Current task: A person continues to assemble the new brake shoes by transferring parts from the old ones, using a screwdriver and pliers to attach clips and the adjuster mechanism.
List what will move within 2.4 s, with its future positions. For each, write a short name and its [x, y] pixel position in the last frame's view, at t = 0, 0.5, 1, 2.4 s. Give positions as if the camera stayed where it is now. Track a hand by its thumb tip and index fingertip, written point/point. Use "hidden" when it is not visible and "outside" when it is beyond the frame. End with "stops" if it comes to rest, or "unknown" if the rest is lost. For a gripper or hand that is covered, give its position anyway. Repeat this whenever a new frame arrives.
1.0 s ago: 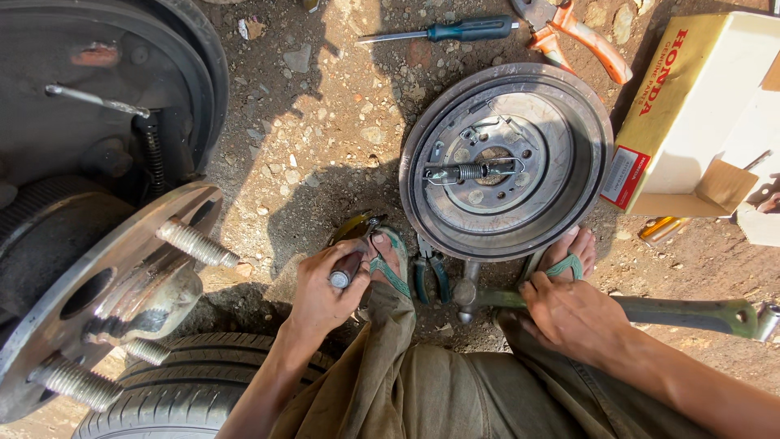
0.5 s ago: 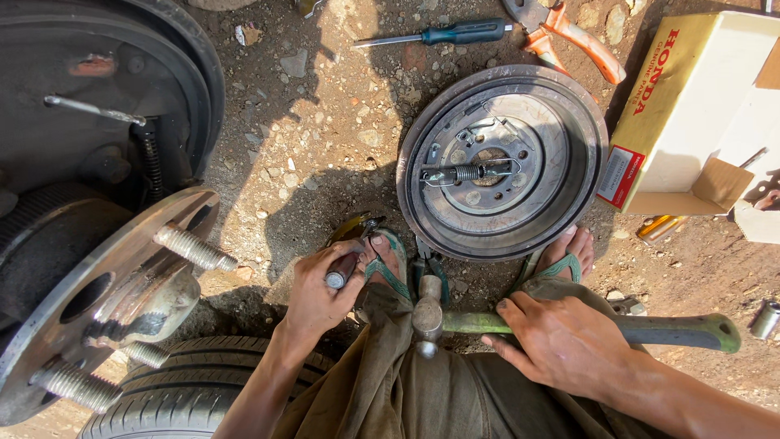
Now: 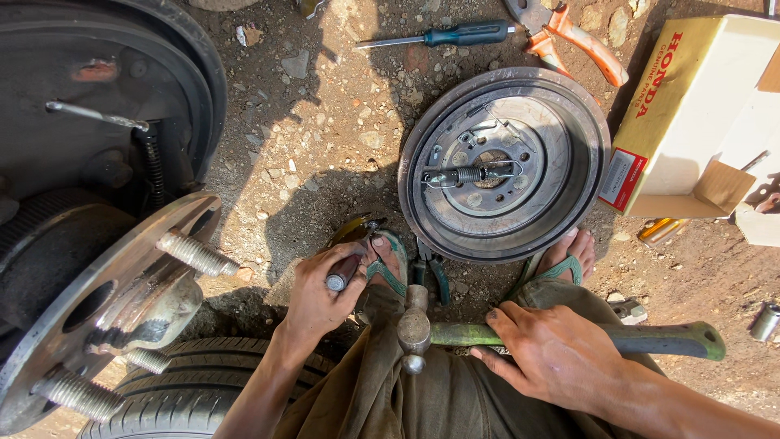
ball-peen hammer with green and black handle: [563, 337] [518, 356] [487, 355] [482, 375]
screwdriver with dark red handle and metal cap: [344, 270] [355, 269] [360, 271] [365, 273]
left hand: [360, 274]/[364, 252] [375, 277]/[372, 250] [379, 281]/[375, 254] [385, 282]/[384, 255]
right hand: [474, 356]/[496, 331] [441, 375]/[465, 344] [402, 376]/[433, 347] [419, 394]/[447, 357]

